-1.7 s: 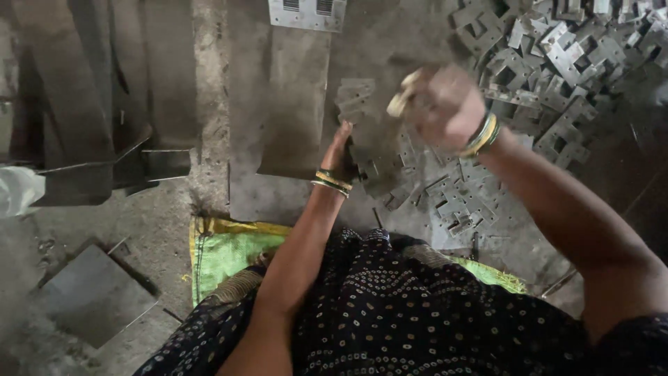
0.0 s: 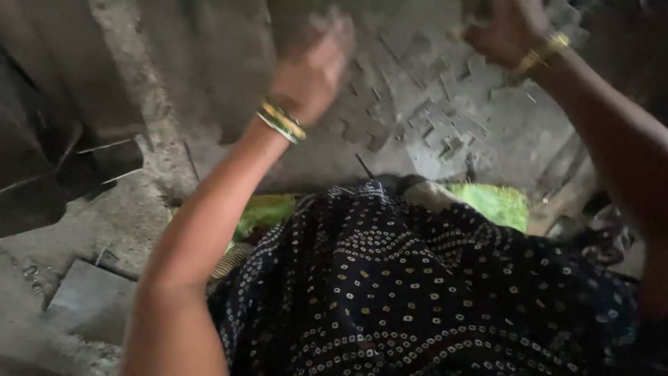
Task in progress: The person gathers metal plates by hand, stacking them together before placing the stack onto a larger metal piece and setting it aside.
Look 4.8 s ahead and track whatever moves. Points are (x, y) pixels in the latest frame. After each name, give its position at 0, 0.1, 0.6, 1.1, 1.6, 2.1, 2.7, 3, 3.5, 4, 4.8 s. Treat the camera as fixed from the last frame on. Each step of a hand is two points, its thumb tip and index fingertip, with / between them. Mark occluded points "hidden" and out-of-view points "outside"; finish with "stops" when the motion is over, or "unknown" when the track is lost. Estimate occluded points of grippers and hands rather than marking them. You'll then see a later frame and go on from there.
small scrap metal piece: hidden hidden hidden (365, 134) (362, 146) (375, 92) (370, 117) outside outside hidden hidden
left hand: (334, 66)/(336, 44) (361, 106)/(367, 92) (353, 127)/(358, 122) (346, 137)/(355, 122) (346, 135)/(357, 127) (373, 118)/(362, 105) (342, 128)/(348, 118) outside outside (221, 36)/(220, 31) (382, 90)/(390, 54)
right hand: (492, 47)/(503, 20) (511, 77)/(517, 55) (439, 132)/(449, 110) (568, 102)/(569, 95) (464, 136)/(466, 122) (454, 133)/(457, 123) (455, 121)/(460, 113) (397, 140)/(405, 135) (395, 120)/(400, 108) (495, 62)/(485, 30) (547, 27)/(581, 21)

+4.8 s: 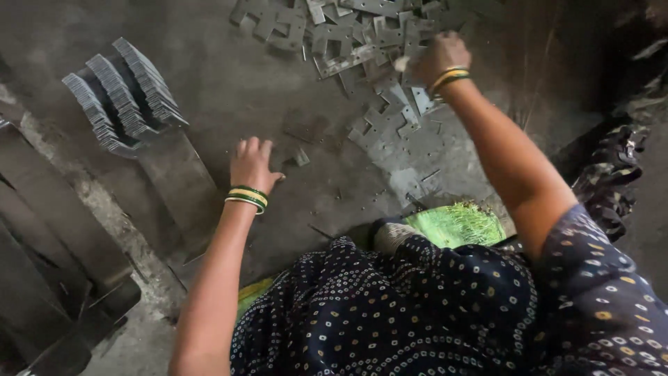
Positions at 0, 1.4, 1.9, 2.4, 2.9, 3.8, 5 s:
second stack of notched metal plates: hidden (289, 166) (280, 153) (288, 160) (292, 177) (277, 180) (275, 171)
left hand: (281, 176)/(273, 147) (286, 174)/(278, 158) (291, 161)/(277, 158) (303, 142)/(296, 140) (283, 149)/(281, 151) (265, 160)/(255, 153) (265, 161)/(267, 153)
right hand: (411, 63)/(439, 46) (381, 77)/(395, 45) (387, 67)/(387, 55) (371, 129)/(357, 113) (353, 144)/(341, 132) (312, 128)/(312, 105) (321, 89)/(323, 60)

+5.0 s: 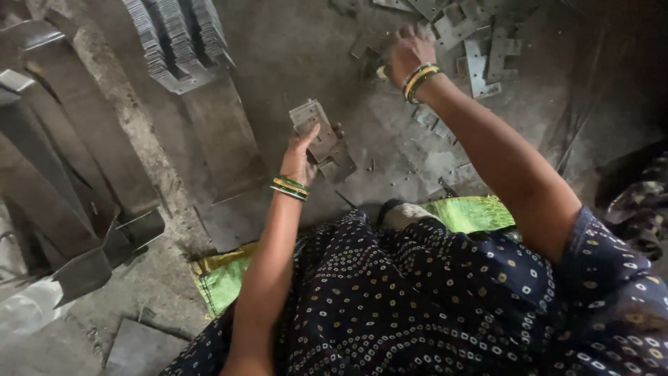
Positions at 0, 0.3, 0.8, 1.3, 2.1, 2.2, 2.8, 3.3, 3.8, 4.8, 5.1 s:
second stack of notched metal plates: (323, 140) (322, 143) (324, 141) (324, 147) (320, 149) (318, 151) (324, 141) (317, 137) (312, 147) (313, 150) (328, 157)
E-shaped metal plate with holes: hidden hidden hidden hidden hidden hidden hidden (365, 137) (365, 137) (367, 130) (327, 158)
left hand: (316, 128)/(317, 121) (307, 121)/(328, 126) (317, 130)/(320, 124) (319, 129)/(331, 129) (312, 131)/(326, 134) (312, 133)/(325, 136) (298, 120)/(314, 118) (315, 128)/(317, 125) (312, 138)/(308, 129) (311, 138)/(313, 132) (302, 129)/(339, 134)
right hand: (385, 64)/(395, 33) (383, 99)/(375, 89) (383, 95)/(383, 69) (529, 52)/(542, 38) (445, 56)/(436, 29) (430, 59)/(423, 36) (387, 111)/(380, 90) (393, 66)/(390, 51) (389, 40)/(377, 36) (386, 118)/(383, 96) (354, 136)/(340, 114)

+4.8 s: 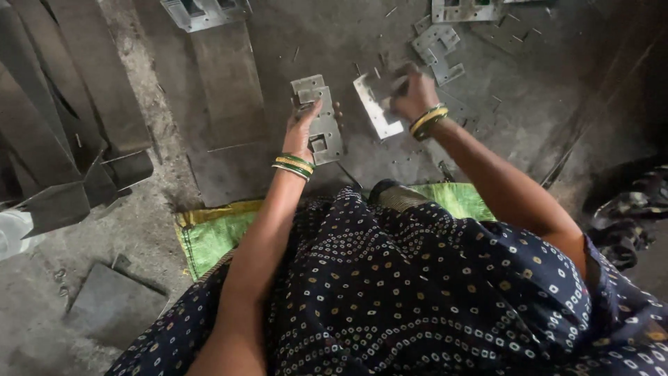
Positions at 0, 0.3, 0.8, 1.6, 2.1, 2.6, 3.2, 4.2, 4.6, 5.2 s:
second stack of notched metal plates: (318, 119) (334, 128) (338, 120) (345, 119) (345, 123) (363, 107) (363, 121) (349, 126) (335, 125) (349, 123)
E-shaped metal plate with holes: (378, 106) (337, 127) hidden hidden hidden hidden hidden hidden hidden hidden
left hand: (318, 106)/(320, 100) (311, 95)/(347, 106) (327, 106)/(306, 85) (319, 86)/(330, 85) (347, 123)/(349, 112) (369, 105)/(360, 88) (369, 121)/(360, 102) (362, 118)/(356, 109) (335, 110)/(335, 101) (350, 110)/(350, 104)
right hand: (396, 97)/(397, 73) (365, 109)/(354, 83) (472, 38)/(471, 17) (438, 64)/(433, 33) (461, 71)/(462, 50) (475, 181)/(498, 163) (490, 85)/(486, 71) (431, 71)/(440, 36) (461, 47)/(455, 44) (436, 73)/(447, 48)

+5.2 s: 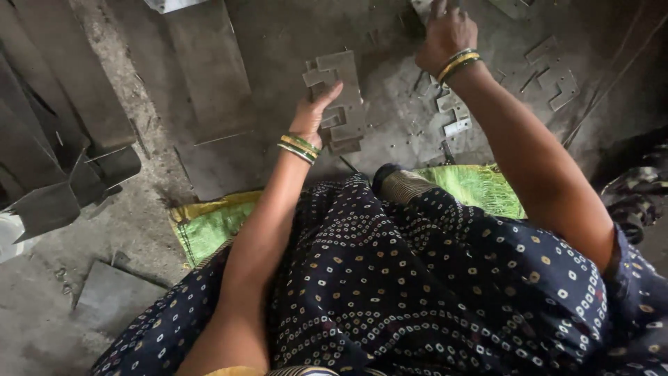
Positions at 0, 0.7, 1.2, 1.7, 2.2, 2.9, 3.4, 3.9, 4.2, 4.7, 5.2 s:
second stack of notched metal plates: (337, 101) (327, 96) (310, 100) (295, 102) (307, 83) (322, 102) (315, 82) (322, 64) (327, 56) (310, 55) (308, 54)
grey E-shaped metal plate: hidden (344, 55) (330, 58) (321, 31) hidden hidden hidden hidden hidden hidden hidden
left hand: (337, 87)/(337, 80) (331, 77)/(337, 73) (293, 71)/(296, 63) (250, 75)/(302, 74) (302, 72)/(304, 62) (306, 79)/(317, 73) (313, 70)/(322, 71) (318, 54)/(326, 50) (325, 44)/(332, 34) (310, 44)/(316, 41) (311, 47)/(314, 41)
right hand: (429, 44)/(441, 15) (395, 59)/(379, 33) (353, 60)/(362, 20) (344, 47)/(352, 26) (394, 45)/(381, 32) (388, 81)/(371, 54) outside unknown

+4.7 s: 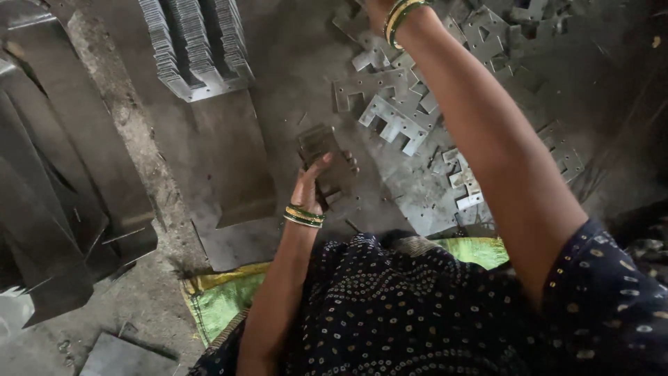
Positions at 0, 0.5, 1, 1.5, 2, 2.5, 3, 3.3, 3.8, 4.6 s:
shiny E-shaped metal plate: (395, 123) (395, 123) (395, 123) (395, 123) (395, 123) (393, 144) hidden hidden hidden hidden
left hand: (328, 158)/(333, 151) (329, 160)/(330, 151) (291, 142)/(319, 142) (329, 160)/(326, 148) (313, 159)/(322, 141) (298, 150)/(327, 140) (302, 152)/(315, 142) (307, 153)/(326, 141) (314, 153)/(321, 142) (318, 149)/(337, 144)
right hand: (374, 28)/(375, 15) (361, 84)/(348, 53) (393, 98)/(376, 80) (392, 93)/(382, 70) (404, 98)/(411, 84) (406, 119)/(407, 97) (389, 103)/(373, 87) (383, 102)/(379, 81) (380, 70)/(385, 63) (416, 103)/(419, 93)

